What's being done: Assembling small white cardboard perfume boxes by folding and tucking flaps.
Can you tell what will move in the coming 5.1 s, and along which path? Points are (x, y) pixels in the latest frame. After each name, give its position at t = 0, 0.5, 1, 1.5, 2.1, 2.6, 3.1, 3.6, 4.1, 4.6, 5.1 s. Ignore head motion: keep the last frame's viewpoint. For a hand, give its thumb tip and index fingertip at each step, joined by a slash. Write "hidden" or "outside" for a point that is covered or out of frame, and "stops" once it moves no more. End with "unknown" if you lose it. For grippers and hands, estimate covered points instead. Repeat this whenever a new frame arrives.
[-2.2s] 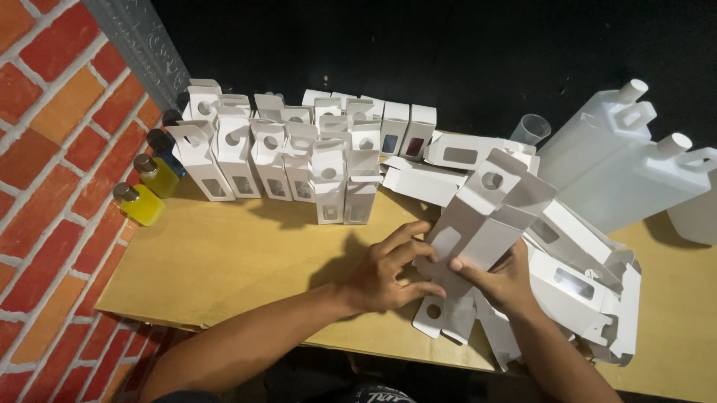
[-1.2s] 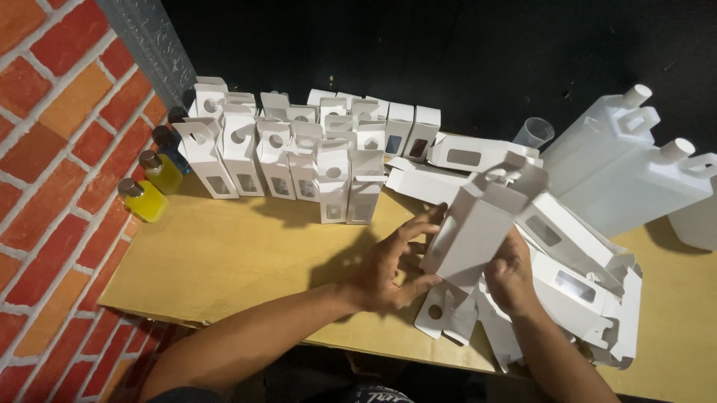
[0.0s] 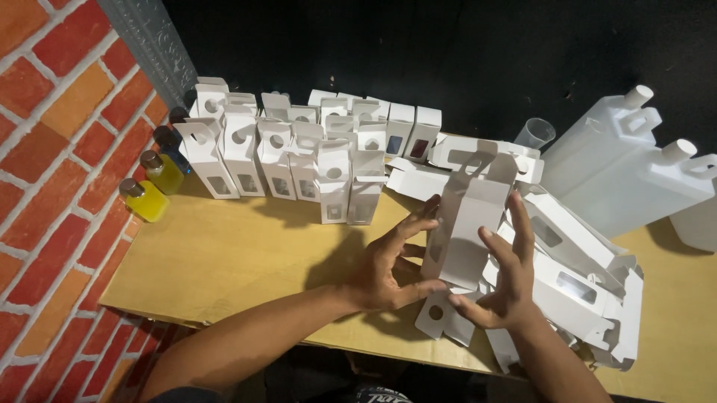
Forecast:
white cardboard perfume box with window: (465, 228) (460, 227) (455, 222) (456, 222) (455, 219) (446, 230) (449, 235) (449, 235) (447, 253) (449, 253) (445, 232)
left hand: (436, 285)/(432, 224) (436, 283)/(426, 221) (431, 281)/(419, 219) (435, 285)/(424, 220) (442, 282)/(428, 207) (435, 293)/(437, 218) (430, 269)/(434, 218) (430, 268)/(427, 194) (424, 275)/(428, 196) (421, 269)/(421, 200) (433, 271)/(424, 228)
right hand: (446, 302)/(479, 231) (444, 295)/(470, 237) (468, 274)/(491, 221) (465, 266)/(499, 198) (457, 265)/(480, 214) (438, 285)/(451, 239) (455, 324)/(468, 245) (469, 269)/(484, 221) (463, 235)/(456, 224) (449, 253)/(460, 223) (449, 274)/(454, 247)

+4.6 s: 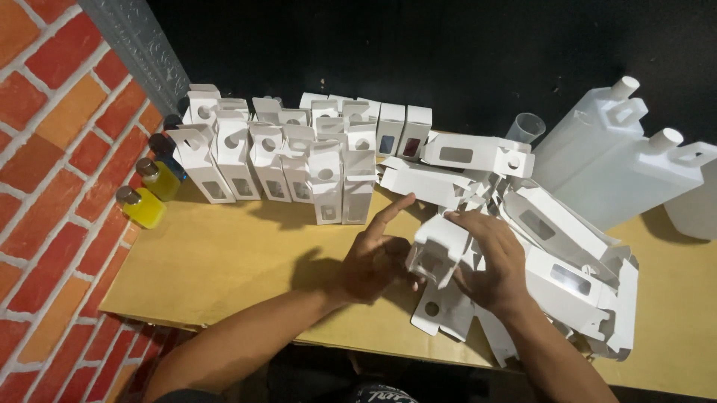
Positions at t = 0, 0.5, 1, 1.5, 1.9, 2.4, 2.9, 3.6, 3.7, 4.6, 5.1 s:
white cardboard perfume box with window: (439, 249) (435, 228) (441, 234) (439, 233) (442, 238) (432, 237) (416, 218) (428, 225) (428, 223) (427, 226) (426, 239)
left hand: (412, 265)/(410, 197) (425, 267)/(415, 224) (429, 271)/(418, 231) (426, 269)/(420, 230) (418, 272)/(407, 242) (419, 264)/(421, 217) (405, 240)/(408, 193) (414, 246)/(417, 207) (414, 244)/(415, 205) (418, 252)/(410, 209) (412, 263)/(414, 213)
right hand: (440, 248)/(449, 219) (440, 269)/(445, 242) (435, 263)/(432, 249) (440, 262)/(433, 250) (457, 247)/(438, 249) (450, 262)/(432, 236) (440, 278)/(455, 209) (443, 275)/(457, 210) (442, 271)/(455, 214) (451, 268)/(431, 266) (446, 275)/(420, 277)

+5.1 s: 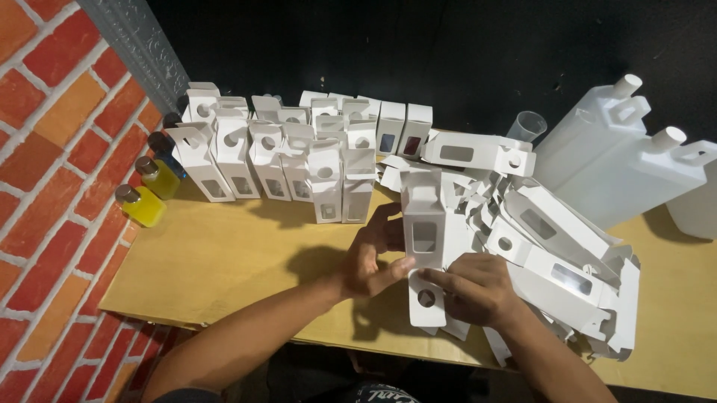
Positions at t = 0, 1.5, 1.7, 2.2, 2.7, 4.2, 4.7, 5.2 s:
white cardboard perfume box with window: (426, 237) (443, 262) (448, 273) (449, 279) (454, 270) (459, 258) (462, 233) (448, 228)
left hand: (412, 261)/(414, 211) (425, 263)/(431, 235) (425, 277)/(439, 252) (421, 282)/(443, 257) (425, 274)/(441, 234) (423, 271)/(432, 224) (428, 272)/(426, 215) (427, 270)/(417, 215)
right hand: (445, 273)/(420, 276) (433, 278)/(471, 260) (442, 278)/(458, 253) (446, 282)/(457, 256) (447, 267)/(469, 238) (438, 262)/(438, 226) (447, 270)/(447, 263) (465, 263)/(447, 259)

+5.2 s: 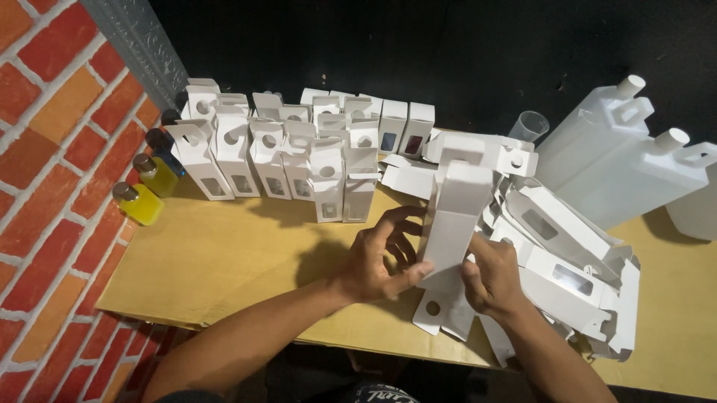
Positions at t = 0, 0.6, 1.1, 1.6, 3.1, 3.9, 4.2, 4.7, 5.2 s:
white cardboard perfume box with window: (453, 228) (440, 226) (444, 227) (426, 226) (442, 234) stops
left hand: (431, 271)/(421, 215) (416, 252)/(422, 207) (413, 247)/(432, 207) (405, 252)/(410, 241) (422, 265)/(413, 203) (437, 266)/(422, 208) (436, 269)/(424, 215) (431, 268)/(421, 216) (429, 266)/(420, 212)
right hand: (469, 264)/(450, 259) (480, 248)/(466, 212) (464, 250)/(466, 203) (441, 272)/(455, 208) (441, 269)/(497, 201) (454, 267)/(446, 233) (455, 264)/(448, 226) stops

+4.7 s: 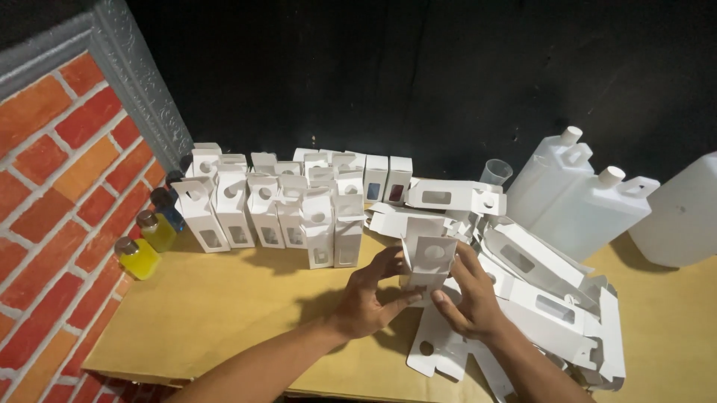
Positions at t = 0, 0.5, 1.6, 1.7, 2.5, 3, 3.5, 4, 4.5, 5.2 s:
white cardboard perfume box with window: (427, 264) (427, 263) (434, 265) (433, 265) (428, 259) (427, 256) (428, 256) (429, 257) (429, 259) (432, 288)
left hand: (418, 299)/(404, 248) (416, 297)/(403, 245) (417, 299)/(409, 250) (415, 298)/(406, 249) (409, 294)/(403, 242) (414, 291)/(406, 238) (416, 290)/(411, 239) (415, 292)/(408, 240) (415, 295)/(394, 236) (422, 300)/(402, 275)
right hand: (437, 290)/(430, 254) (436, 288)/(428, 254) (436, 287)/(433, 272) (436, 286)/(438, 272) (436, 284)/(432, 255) (435, 281)/(430, 259) (436, 281)/(432, 259) (435, 283)/(428, 258) (433, 285)/(428, 264) (439, 311)/(463, 297)

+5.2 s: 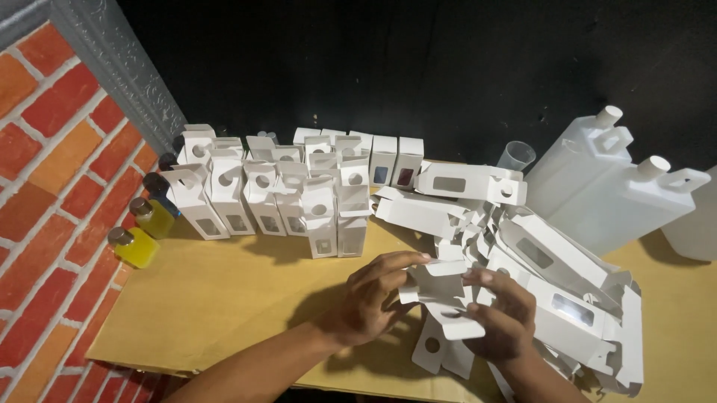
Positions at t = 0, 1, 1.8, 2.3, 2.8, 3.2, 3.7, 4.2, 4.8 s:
white cardboard perfume box with window: (441, 296) (435, 284) (438, 281) (438, 286) (439, 285) (438, 285) (436, 278) (432, 283) (436, 266)
left hand: (430, 307)/(409, 282) (413, 284)/(428, 280) (434, 307)/(432, 271) (418, 299)/(431, 279) (422, 298)/(434, 278) (427, 310)/(426, 272) (423, 303)/(413, 262) (417, 309)/(407, 264) (420, 299)/(395, 245)
right hand: (447, 320)/(475, 307) (463, 273)/(459, 272) (451, 265)/(460, 273) (462, 277)/(463, 276) (455, 270)/(455, 270) (469, 271)/(450, 271) (451, 293)/(473, 256) (447, 300)/(483, 261) (443, 294)/(474, 238)

